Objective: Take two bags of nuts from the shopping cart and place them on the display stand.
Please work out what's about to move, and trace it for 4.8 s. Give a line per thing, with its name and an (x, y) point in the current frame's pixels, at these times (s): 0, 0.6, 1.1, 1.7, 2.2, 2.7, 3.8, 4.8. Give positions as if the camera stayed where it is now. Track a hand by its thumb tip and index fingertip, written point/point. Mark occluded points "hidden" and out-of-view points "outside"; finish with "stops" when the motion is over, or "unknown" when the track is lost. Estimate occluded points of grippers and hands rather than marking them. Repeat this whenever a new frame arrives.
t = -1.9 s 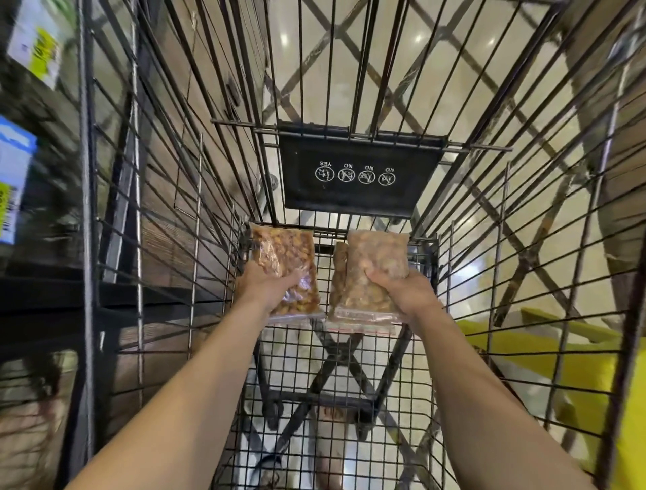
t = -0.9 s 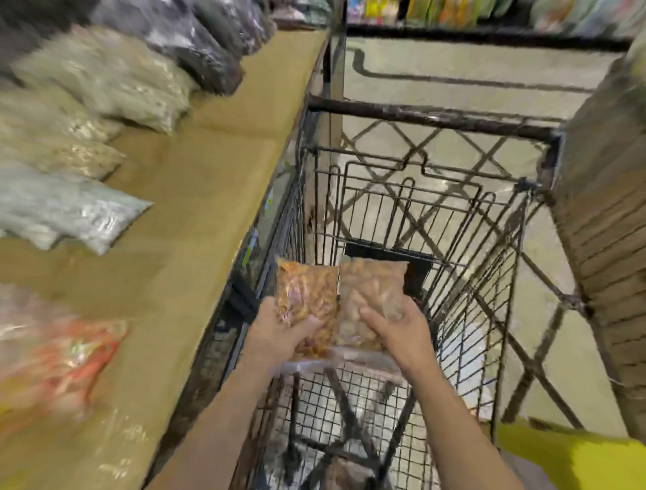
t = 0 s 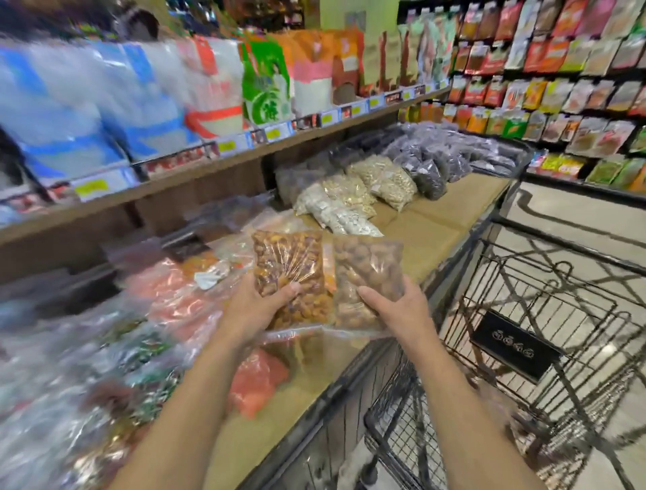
clear bag of orange-brown almonds: (290, 280) (87, 336) outside hidden hidden outside outside outside
clear bag of pale in-shell nuts: (366, 284) (192, 299) outside outside hidden outside outside outside
left hand: (302, 288)/(283, 272) (111, 337)/(79, 332) outside unknown
right hand: (359, 289)/(376, 272) (191, 311)/(204, 286) outside outside unknown

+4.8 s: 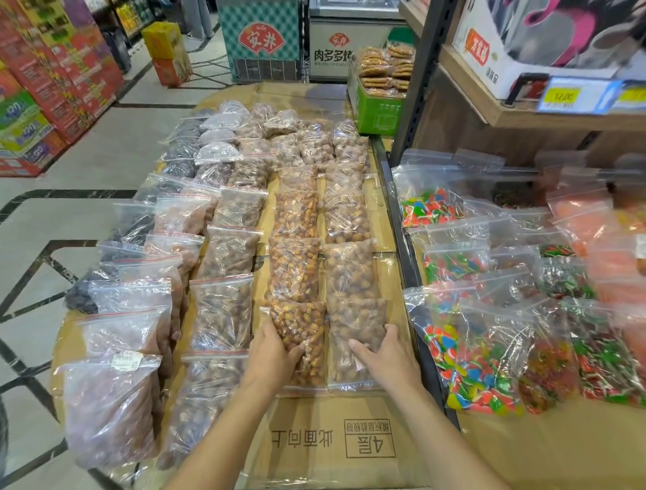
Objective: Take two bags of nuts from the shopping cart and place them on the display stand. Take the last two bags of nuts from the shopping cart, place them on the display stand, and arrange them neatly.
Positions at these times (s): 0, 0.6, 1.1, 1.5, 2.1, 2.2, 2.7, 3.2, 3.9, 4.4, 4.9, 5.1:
clear bag of pale in-shell nuts: (356, 338) (358, 342) (368, 354) (368, 354) hidden hidden hidden hidden hidden hidden hidden hidden
left hand: (303, 345)/(272, 319) (306, 334)/(283, 311) (400, 321)/(380, 280) (606, 383)/(565, 328) outside outside outside outside outside outside outside outside
right hand: (351, 338)/(385, 326) (364, 328)/(393, 310) (465, 337)/(490, 324) outside outside outside outside outside outside outside outside outside

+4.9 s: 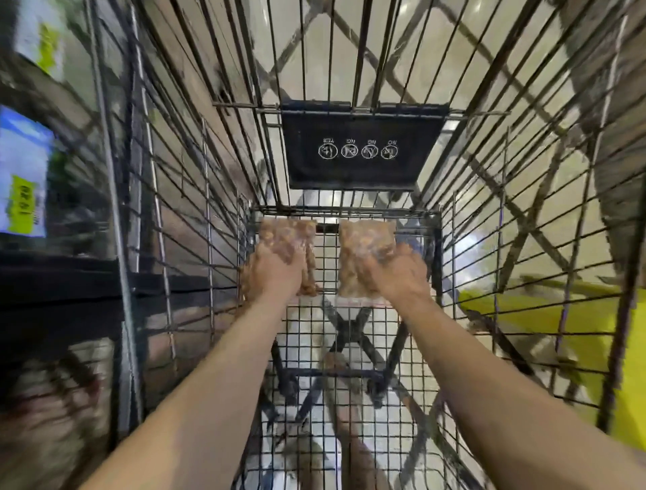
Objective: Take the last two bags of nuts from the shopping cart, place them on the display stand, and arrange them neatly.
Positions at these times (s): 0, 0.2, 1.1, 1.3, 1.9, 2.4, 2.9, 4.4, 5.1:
clear bag of orange-brown almonds: (287, 256) (288, 256) (297, 259) (296, 259) (274, 259) hidden hidden hidden hidden
clear bag of pale in-shell nuts: (365, 261) (366, 259) (357, 260) (357, 266) (384, 263) hidden hidden hidden hidden
left hand: (301, 245)/(269, 247) (292, 249)/(261, 253) (310, 258)/(291, 252) (306, 258)/(288, 251) (288, 266)/(245, 251) unknown
right hand: (356, 245)/(389, 251) (356, 249)/(385, 255) (349, 260)/(365, 252) (348, 264)/(364, 252) (370, 273)/(394, 243) unknown

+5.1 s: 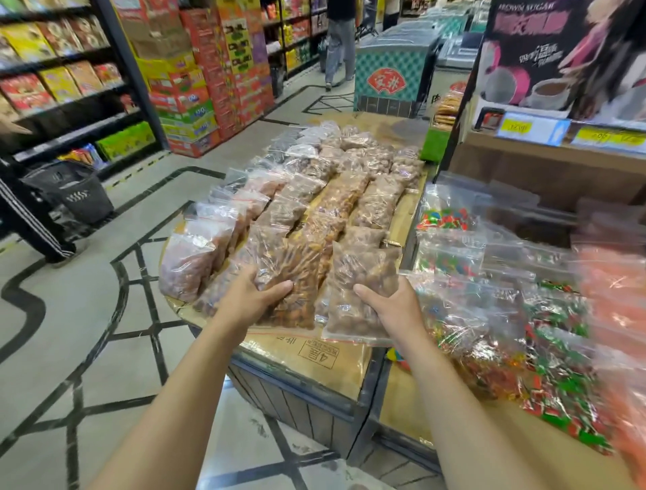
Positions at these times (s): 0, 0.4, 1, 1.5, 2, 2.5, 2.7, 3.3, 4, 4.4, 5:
clear bag of pale in-shell nuts: (361, 239) (361, 239) (361, 239) (361, 239) (361, 239) (361, 239) (336, 267) (345, 278) (349, 294) stops
clear bag of orange-brown almonds: (287, 284) (284, 290) (286, 311) (287, 318) (289, 320) (287, 327) stops
clear bag of pale in-shell nuts: (360, 292) (348, 298) (334, 325) (333, 335) (334, 337) stops
clear bag of pale in-shell nuts: (372, 213) (372, 213) (372, 213) (372, 213) (372, 213) (372, 213) (372, 213) (372, 213) (352, 225) (357, 232) (357, 242)
clear bag of pale in-shell nuts: (383, 192) (383, 192) (383, 192) (383, 192) (383, 192) (383, 192) (383, 192) (383, 192) (383, 192) (383, 192) (370, 210)
left hand: (298, 283)/(279, 271) (294, 283)/(274, 273) (283, 302)/(279, 293) (283, 310)/(279, 298) (283, 312)/(269, 298) (302, 263)/(298, 256) (328, 259)/(325, 259) (333, 274)/(328, 266) (353, 240)/(345, 234) (356, 239)/(349, 229) (366, 209)/(358, 204)
right hand: (349, 279)/(389, 265) (341, 285)/(366, 276) (314, 307)/(352, 306) (312, 316)/(354, 320) (319, 325)/(356, 326) (356, 285)/(371, 292) (363, 277)/(375, 280) (357, 276)/(370, 274) (365, 242)/(384, 242) (369, 242)/(386, 240) (378, 210)/(390, 213)

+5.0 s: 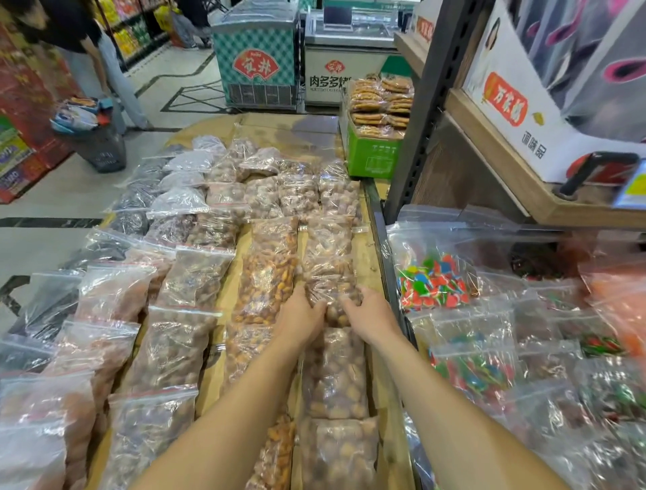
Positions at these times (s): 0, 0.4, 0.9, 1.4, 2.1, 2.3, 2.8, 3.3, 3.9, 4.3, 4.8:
clear bag of orange-brown almonds: (273, 457) (273, 457) (273, 457) (273, 457) (273, 457) (273, 457) (273, 457) (252, 465) stops
left hand: (322, 297)/(304, 284) (324, 293)/(307, 272) (249, 293)/(230, 280) (249, 295)/(240, 275) (242, 364)/(229, 338) (239, 355)/(227, 330) (231, 390)/(220, 372) (230, 474)/(214, 459) outside/(197, 469) outside outside
right hand: (341, 293)/(355, 285) (339, 290)/(350, 281) (268, 297)/(291, 278) (265, 296)/(286, 273) (256, 367)/(288, 320) (257, 358)/(285, 313) (263, 404)/(288, 370) (251, 489)/(291, 440) outside/(290, 459) outside outside

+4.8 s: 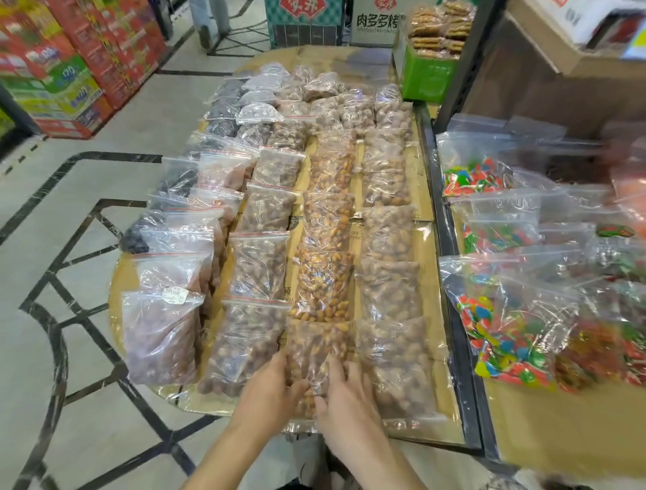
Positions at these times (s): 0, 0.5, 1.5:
left hand: (305, 374)/(292, 349) (381, 364)/(364, 328) (235, 347)/(220, 334)
right hand: (318, 389)/(332, 349) (409, 368)/(433, 344) (251, 348)/(270, 330)

